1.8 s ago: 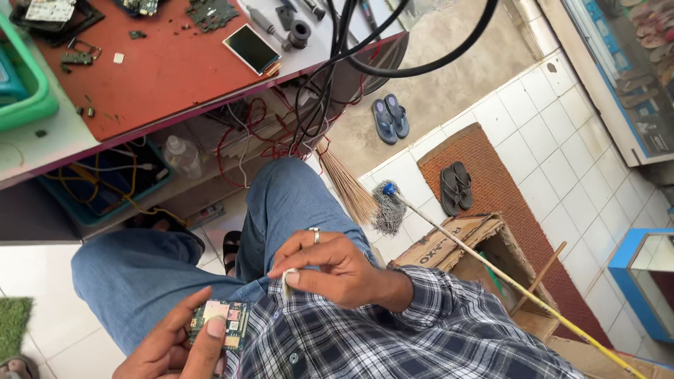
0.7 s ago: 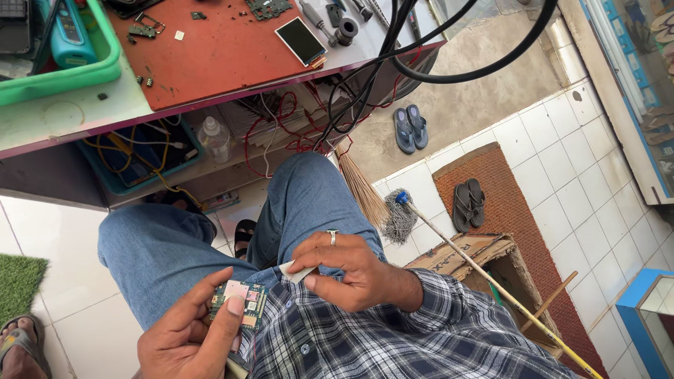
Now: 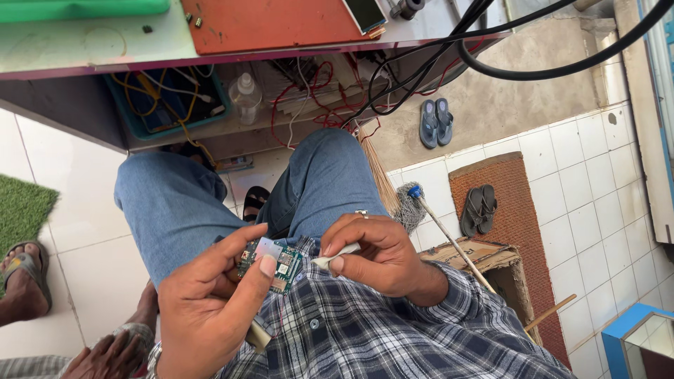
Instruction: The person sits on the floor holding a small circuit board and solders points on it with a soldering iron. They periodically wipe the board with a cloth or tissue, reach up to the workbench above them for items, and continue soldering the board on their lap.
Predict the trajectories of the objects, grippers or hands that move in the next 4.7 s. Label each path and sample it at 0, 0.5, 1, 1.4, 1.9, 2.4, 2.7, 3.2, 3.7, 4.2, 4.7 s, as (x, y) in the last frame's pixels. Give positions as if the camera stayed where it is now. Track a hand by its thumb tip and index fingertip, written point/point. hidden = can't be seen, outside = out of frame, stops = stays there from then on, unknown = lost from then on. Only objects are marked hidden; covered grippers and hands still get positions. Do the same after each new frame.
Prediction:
small green circuit board: (272, 263) (277, 258) (273, 256) (281, 258) (286, 268) (283, 270) (288, 268) (292, 268) (287, 270) (293, 273) (299, 274)
small white cloth: (333, 256) (332, 259) (337, 263) (328, 288) (339, 289) (323, 296) (322, 289) (334, 289) (344, 293) (334, 299) (342, 291)
left hand: (267, 265)/(260, 231) (272, 261)/(265, 226) (270, 256)/(263, 221) (280, 263)/(275, 225) (286, 270)/(285, 231) (282, 273)/(279, 233) (289, 273)/(288, 233) (289, 271)/(294, 236) (287, 275)/(286, 236) (293, 277)/(293, 239) (295, 278)/(301, 241)
right hand: (338, 262)/(333, 255) (350, 252)/(343, 245) (342, 270)/(340, 253) (330, 288)/(341, 273) (344, 287)/(335, 289) (310, 290)/(328, 278) (305, 295)/(302, 294) (319, 296)/(317, 299) (319, 302)/(338, 291) (323, 301)/(324, 299) (320, 292)/(327, 304)

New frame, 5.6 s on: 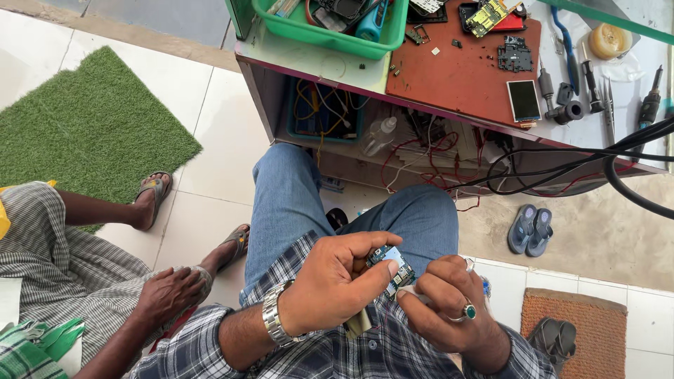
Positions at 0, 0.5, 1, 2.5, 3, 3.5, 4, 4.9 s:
small green circuit board: (391, 267) (392, 268) (382, 260) (376, 259) (392, 282) (395, 297) (385, 289) (389, 290)
small white cloth: (406, 293) (410, 293) (406, 270) (410, 285) (438, 318) (417, 320) (439, 332) (415, 343)
left hand: (392, 269)/(400, 247) (393, 268)/(401, 245) (383, 258)/(390, 236) (374, 258)/(385, 232) (391, 289)/(397, 250) (395, 303)/(405, 265) (385, 291)/(391, 253) (387, 292)/(396, 258)
right hand: (400, 297)/(402, 294) (404, 295)/(405, 293) (405, 278)/(411, 267) (414, 286)/(413, 272) (436, 314)/(445, 294) (418, 317)/(420, 311) (418, 340)/(441, 323) (402, 333)/(405, 345)

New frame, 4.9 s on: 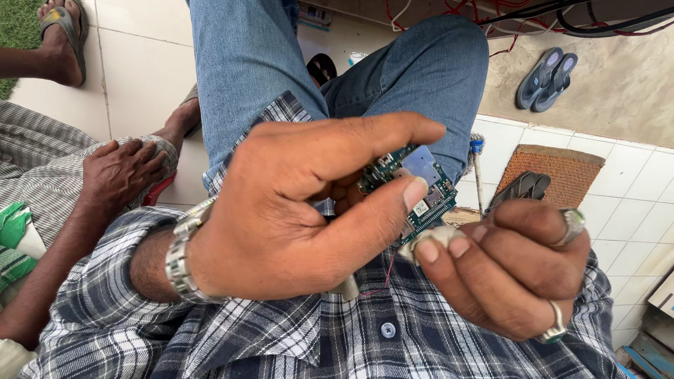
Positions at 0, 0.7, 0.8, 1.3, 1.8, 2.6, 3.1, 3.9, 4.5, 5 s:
small green circuit board: (413, 189) (428, 207) (425, 207) (427, 209) (429, 211) (435, 226) (438, 232) (442, 237) (439, 251) (448, 256)
small white cloth: (432, 242) (448, 256) (435, 250) (439, 252) (459, 263) (483, 229) (483, 243) (481, 250) hidden hidden
left hand: (411, 193)/(431, 134) (425, 217)/(449, 146) (424, 215)/(450, 146) (430, 217)/(459, 156) (424, 217)/(449, 148) (430, 233)/(459, 161) (432, 243)/(467, 169) (431, 247)/(468, 170) (432, 259)/(472, 188) (440, 264)/(480, 192)
right hand: (413, 228)/(419, 247) (421, 241)/(462, 244) (413, 234)/(440, 242) (421, 224)/(430, 253) (428, 258)/(471, 248) (475, 263)/(497, 238) (477, 263)/(489, 247) (473, 276)/(484, 247) (463, 295)/(451, 263) (458, 295)/(450, 272)

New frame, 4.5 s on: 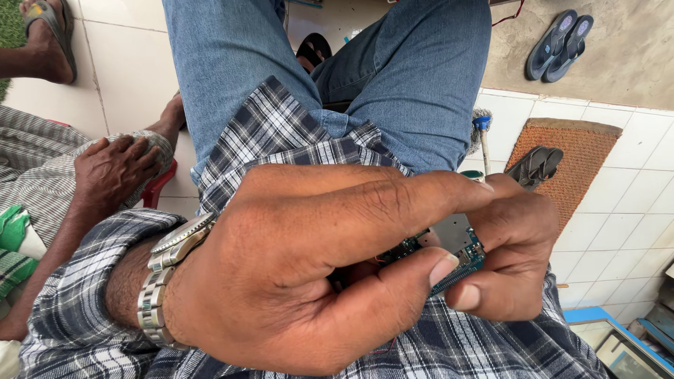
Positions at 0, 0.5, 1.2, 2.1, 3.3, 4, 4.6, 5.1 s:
small green circuit board: (440, 251) (450, 255) (449, 257) (443, 261) (440, 258) (455, 212) (460, 214) (463, 242)
small white cloth: hidden hidden hidden hidden hidden hidden (453, 263) (472, 297)
left hand: (430, 266)/(473, 186) (439, 272)/(483, 191) (441, 271)/(481, 192) (428, 272)/(475, 197) (436, 272)/(475, 192) (431, 221)/(465, 145) (432, 219)/(469, 145) (466, 254)/(508, 158)
right hand: (468, 293)/(455, 257) (463, 292)/(454, 268) (462, 295)/(455, 271) (458, 298)/(454, 272) (455, 291)/(454, 266) (460, 241)/(452, 217) (494, 226)/(464, 221) (534, 264)/(488, 255)

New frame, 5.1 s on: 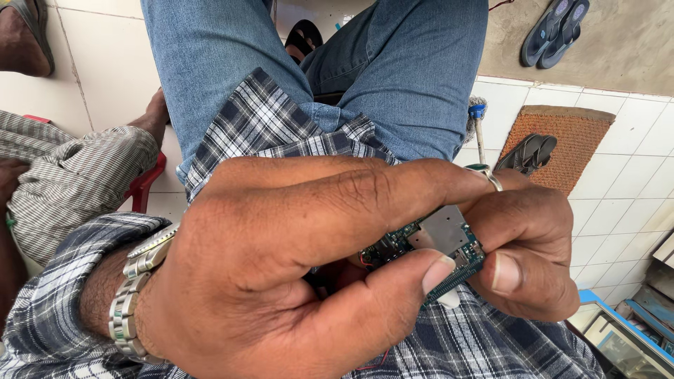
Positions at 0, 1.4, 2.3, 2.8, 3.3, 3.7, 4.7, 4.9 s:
small green circuit board: (434, 251) (310, 156) (296, 161) (279, 155) (276, 142) (345, 170) (318, 145) (332, 135)
small white cloth: (450, 298) hidden outside outside outside outside hidden hidden
soldering iron with red cord: hidden hidden hidden hidden hidden (672, 142) outside outside
left hand: (427, 269)/(469, 173) (306, 154)/(310, 93) (294, 160)/(295, 117) (281, 142)/(276, 105) (290, 127)/(289, 91) (340, 174)/(351, 129) (321, 140)/(324, 102) (337, 132)/(338, 96)

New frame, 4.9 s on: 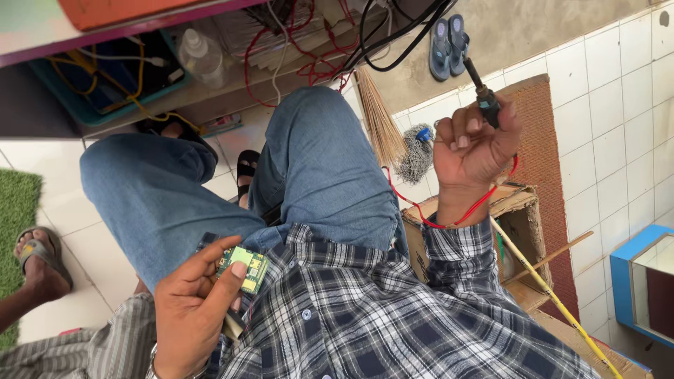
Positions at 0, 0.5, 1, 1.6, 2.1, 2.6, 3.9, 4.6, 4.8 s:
small green circuit board: (241, 270) (260, 252) (251, 250) (246, 247) (246, 247) (246, 253) (209, 375) outside outside
soldering iron with red cord: (488, 103) (468, 46) (474, 1) outside outside (491, 56) (438, 318) outside outside
left hand: (241, 268)/(236, 239) (257, 250)/(252, 222) (248, 248)/(244, 222) (244, 245)/(240, 219) (244, 244)/(240, 219) (244, 251)/(239, 223) (212, 378)/(199, 329) outside outside/(135, 377)
right hand: (516, 110)/(490, 101) (500, 54)/(478, 49) (503, 1)/(479, 12) outside/(480, 14) outside/(479, 13) (523, 54)/(492, 63) (456, 350)/(459, 305) outside outside

